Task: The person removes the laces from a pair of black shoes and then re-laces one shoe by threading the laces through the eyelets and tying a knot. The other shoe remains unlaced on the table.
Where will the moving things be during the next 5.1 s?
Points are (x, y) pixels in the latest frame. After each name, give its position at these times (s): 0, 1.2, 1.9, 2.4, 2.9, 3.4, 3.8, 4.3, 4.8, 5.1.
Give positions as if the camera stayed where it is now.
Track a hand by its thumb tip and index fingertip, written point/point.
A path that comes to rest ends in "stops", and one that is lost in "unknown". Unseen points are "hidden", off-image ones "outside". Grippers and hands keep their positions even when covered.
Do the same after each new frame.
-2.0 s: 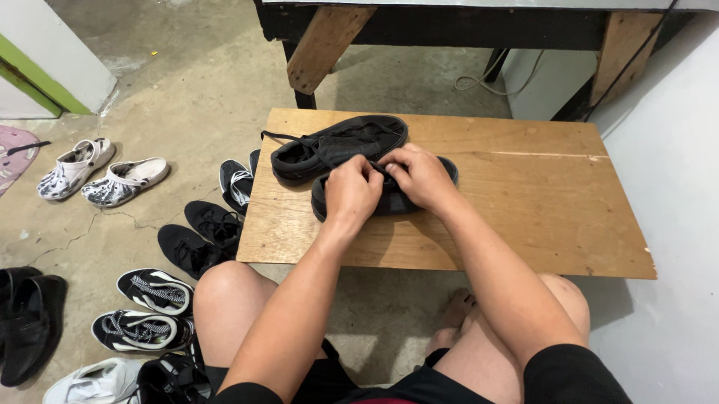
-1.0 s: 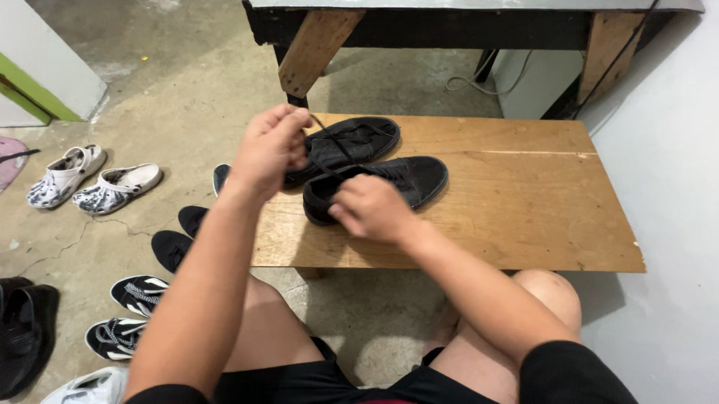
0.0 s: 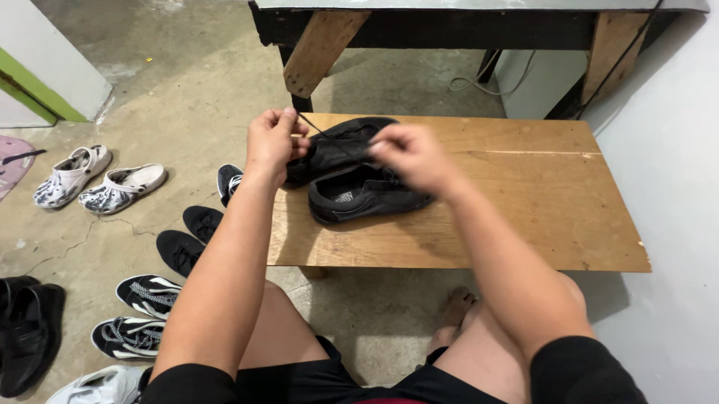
black shoelace: (334, 141) (401, 145) (385, 176) (384, 178) (389, 176) (377, 180) (377, 184) (378, 185) (374, 185) (373, 183)
left hand: (288, 108)/(295, 119) (374, 151)/(382, 143) (376, 198)/(367, 180) (367, 188)/(376, 183) (374, 186)/(376, 187) (367, 181)/(376, 184) (369, 185)/(376, 188) (376, 192)/(376, 190) (359, 186)/(376, 185) (364, 182)/(375, 181)
right hand: (375, 150)/(372, 152) (438, 142)/(433, 134) (398, 180)/(398, 180) (398, 178)/(399, 179) (408, 166)/(410, 164) (386, 187)/(390, 183) (382, 189)/(390, 190) (379, 193)/(388, 193) (375, 194)/(384, 194) (375, 192)/(380, 189)

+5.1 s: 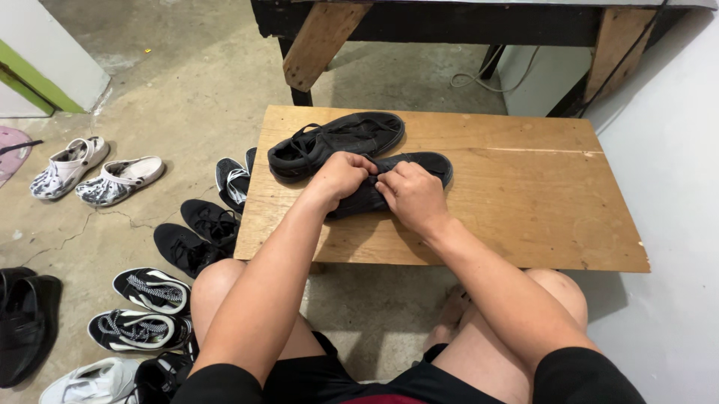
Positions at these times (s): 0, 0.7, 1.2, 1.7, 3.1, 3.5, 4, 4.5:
black shoelace: (375, 175) (376, 171) (380, 171) (358, 168) hidden hidden (377, 162) (371, 153)
left hand: (366, 175)/(377, 174) (370, 172)/(379, 170) (376, 172)/(380, 170) (343, 134)/(354, 133) (427, 114)/(409, 81) (425, 138)/(418, 116) (357, 145)/(356, 154) (364, 164)/(348, 176)
right hand: (378, 184)/(382, 181) (377, 182)/(386, 177) (376, 188)/(383, 174) (376, 186)/(384, 176) (428, 130)/(426, 111) (401, 148)/(392, 148) (398, 132)/(393, 132) (383, 146)/(379, 145)

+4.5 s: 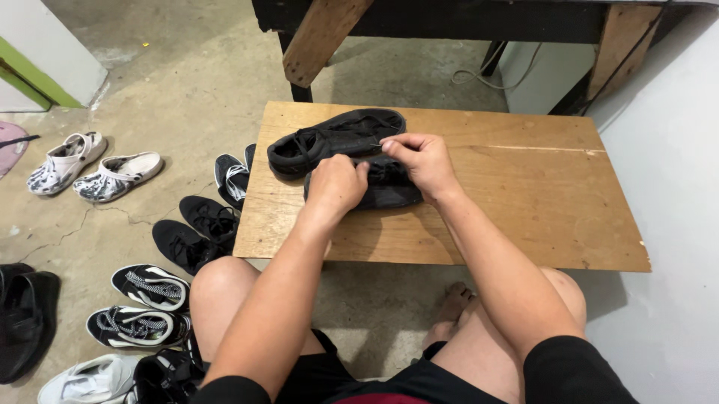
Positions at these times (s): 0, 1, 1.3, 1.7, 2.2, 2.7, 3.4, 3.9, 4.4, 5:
black shoelace: (375, 151) (369, 158) (368, 159) (351, 139) (303, 120) (352, 159) (357, 160) (378, 162) (383, 154) hidden
left hand: (367, 163)/(351, 175) (365, 157)/(363, 164) (365, 159)/(363, 163) (323, 112)/(327, 120) (203, 57)/(212, 58) (331, 149)/(319, 146) (347, 164)/(341, 156) (375, 153)/(350, 165) (360, 124)/(354, 145) (383, 161)/(385, 152)
right hand: (387, 144)/(383, 143) (374, 151)/(376, 152) (373, 153)/(371, 152) (375, 158)/(372, 152) (376, 162)/(374, 155) (374, 165)/(375, 158) (374, 165)/(374, 158) (383, 148)/(377, 139) (407, 129)/(399, 131) (388, 143)/(376, 150)

